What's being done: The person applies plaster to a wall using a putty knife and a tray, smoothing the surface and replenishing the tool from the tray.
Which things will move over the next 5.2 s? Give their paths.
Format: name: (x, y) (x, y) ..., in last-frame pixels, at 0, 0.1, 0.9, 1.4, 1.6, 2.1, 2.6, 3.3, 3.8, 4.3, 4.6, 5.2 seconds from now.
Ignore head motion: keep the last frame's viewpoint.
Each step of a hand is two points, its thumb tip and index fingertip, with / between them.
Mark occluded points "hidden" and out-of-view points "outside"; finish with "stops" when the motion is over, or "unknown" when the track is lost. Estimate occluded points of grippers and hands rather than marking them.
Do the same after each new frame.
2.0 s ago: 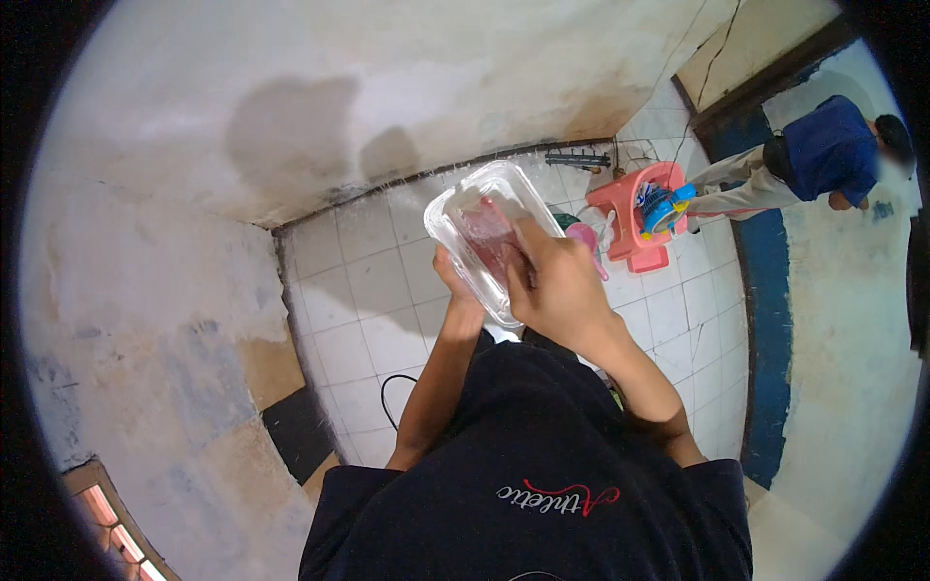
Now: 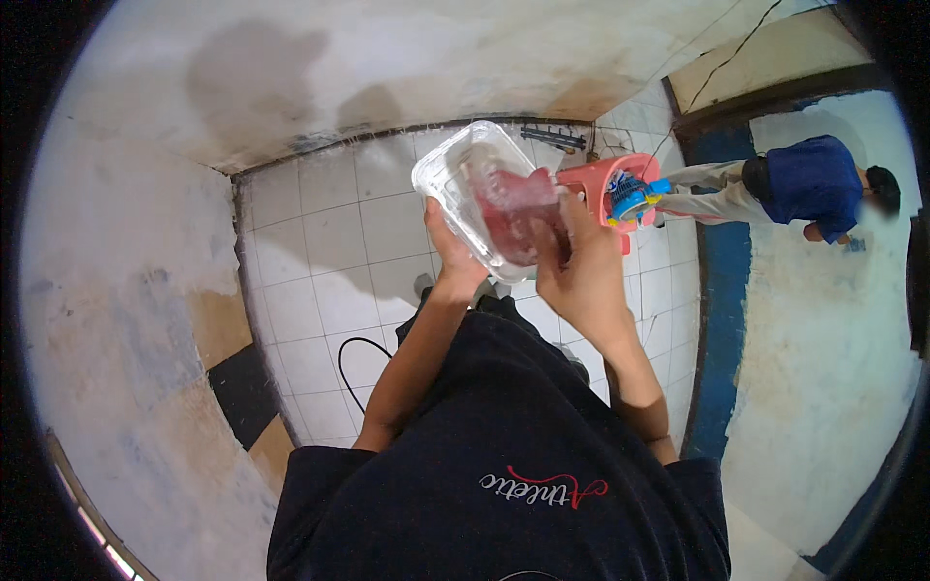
white plastic tray: (482, 200) (483, 201) (493, 214) (496, 214) (490, 215) (497, 223) (556, 242) (547, 298) (500, 301) (507, 300) (506, 301) (506, 312)
red putty knife: (523, 214) (532, 215) (513, 204) (489, 219) (483, 218) (509, 211) (593, 219) (561, 284) (559, 264) (538, 256) stops
left hand: (425, 189)/(477, 158) (422, 191)/(475, 159) (416, 208)/(486, 166) (415, 209)/(487, 170) (410, 207)/(478, 169) (424, 204)/(494, 171) (494, 227)/(528, 199) (519, 302)/(532, 287) (471, 295)/(483, 292) (481, 294)/(495, 288) (479, 296)/(495, 288) (478, 304)/(489, 304)
right hand: (546, 230)/(552, 221) (550, 229)/(555, 217) (531, 233)/(544, 211) (507, 229)/(514, 225) (501, 224)/(508, 218) (521, 218)/(530, 214) (608, 228)/(614, 229) (575, 287)/(578, 282) (567, 265)/(563, 263) (540, 259)/(544, 260) (531, 259)/(536, 254) (542, 264)/(541, 259)

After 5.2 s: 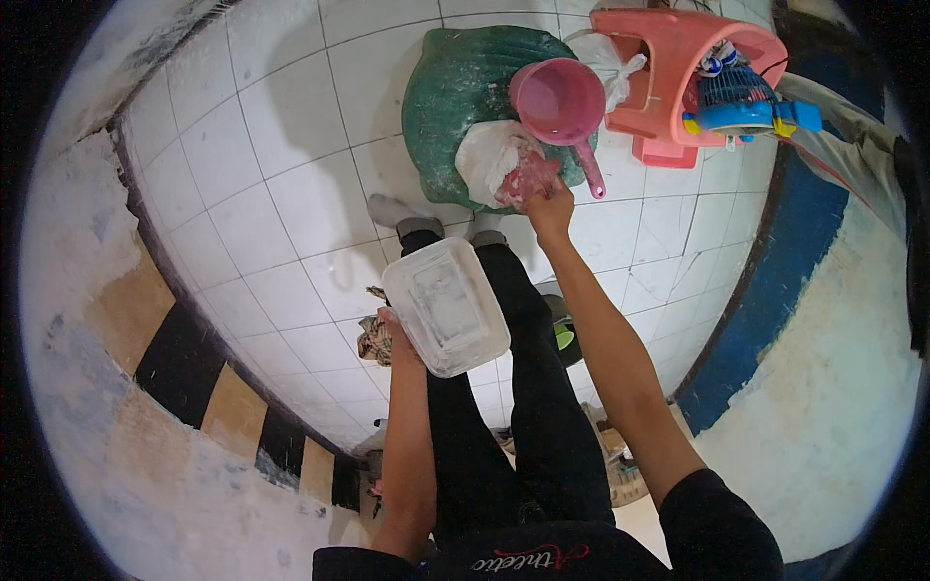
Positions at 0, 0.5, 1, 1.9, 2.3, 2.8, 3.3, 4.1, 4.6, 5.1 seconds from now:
white plastic tray: (445, 306) (425, 296) (427, 242) (510, 219) (412, 246) (410, 278) (416, 279) (462, 190) (488, 189) (435, 202)
red putty knife: (527, 177) (531, 187) (570, 210) (510, 246) (566, 214) (520, 162) (525, 184) (546, 235) (498, 205) (466, 198)
left hand: (375, 311)/(419, 275) (352, 308)/(402, 262) (349, 260)/(400, 207) (406, 229)/(478, 179) (336, 264)/(405, 188) (329, 302)/(395, 222) (337, 295)/(384, 242) (379, 187)/(418, 163) (404, 181)/(454, 156) (360, 201)/(396, 174)
right hand: (537, 188)/(536, 176) (548, 197)/(546, 184) (591, 223)/(584, 206) (532, 278)/(530, 251) (586, 225)/(578, 219) (525, 171)/(522, 165) (540, 192)/(537, 182) (576, 247)/(564, 239) (515, 237)/(524, 211) (582, 128)/(575, 158)

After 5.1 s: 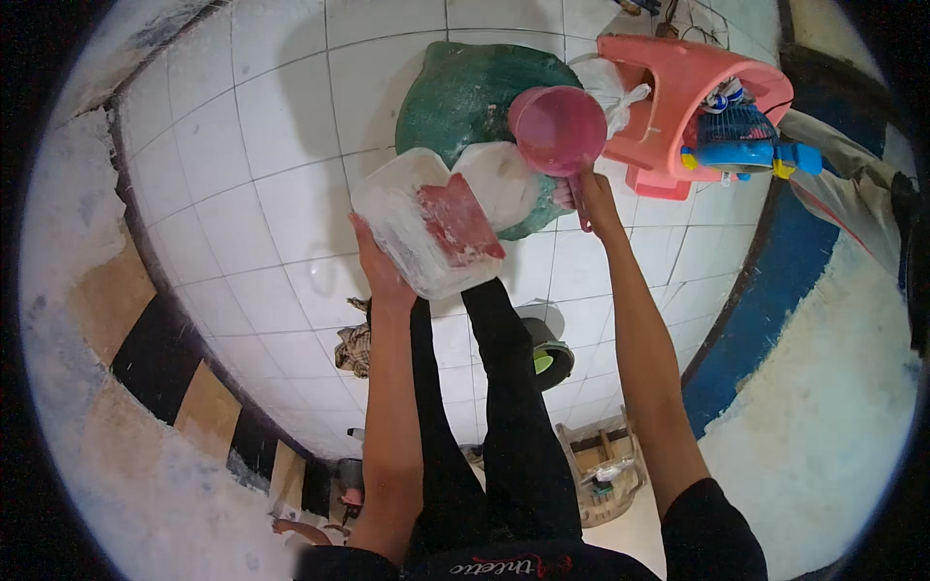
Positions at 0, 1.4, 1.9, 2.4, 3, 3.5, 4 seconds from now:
white plastic tray: (426, 224) (459, 176) (464, 179) (470, 181) (433, 210) (419, 264) (404, 320)
red putty knife: (458, 222) (487, 171) (492, 175) (492, 179) (465, 205) (447, 260) (453, 313)
pink water dipper: (558, 131) (599, 169) (608, 163) (610, 166) (578, 140) (557, 136) (540, 137)
left hand: (350, 217)/(388, 191) (378, 177)/(422, 143) (382, 178)/(427, 144) (387, 178)/(430, 145) (353, 214)/(389, 180) (341, 267)/(377, 232) (280, 330)/(338, 253)
right hand: (583, 158)/(572, 188) (583, 245)/(582, 257) (589, 239)/(585, 249) (591, 238)/(586, 246) (591, 179)/(584, 210) (581, 165)/(571, 196) (552, 391)/(564, 346)

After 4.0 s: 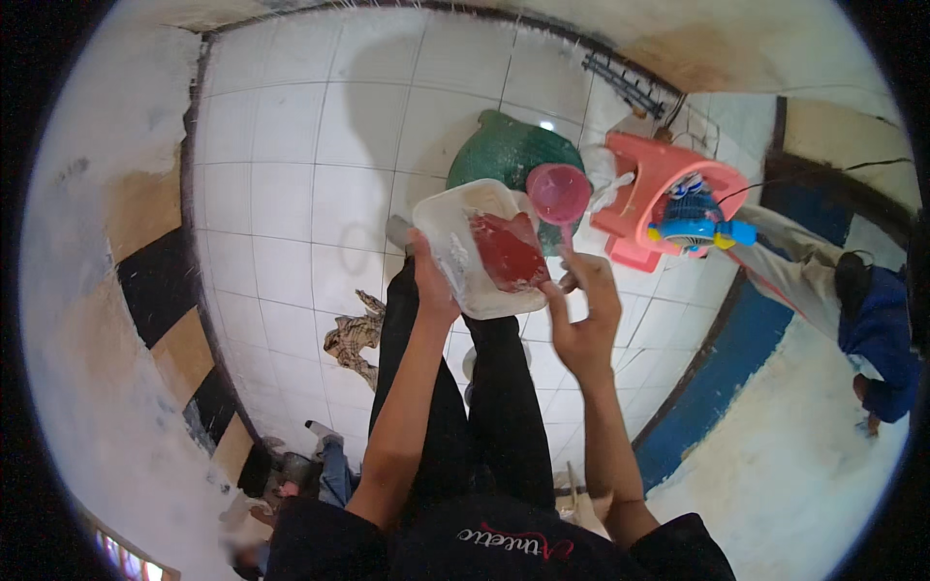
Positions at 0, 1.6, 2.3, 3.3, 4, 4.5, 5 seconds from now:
white plastic tray: (481, 248) (81, 247) hidden hidden hidden hidden hidden
left hand: (411, 229)/(450, 206) (55, 213)/(78, 151) unknown

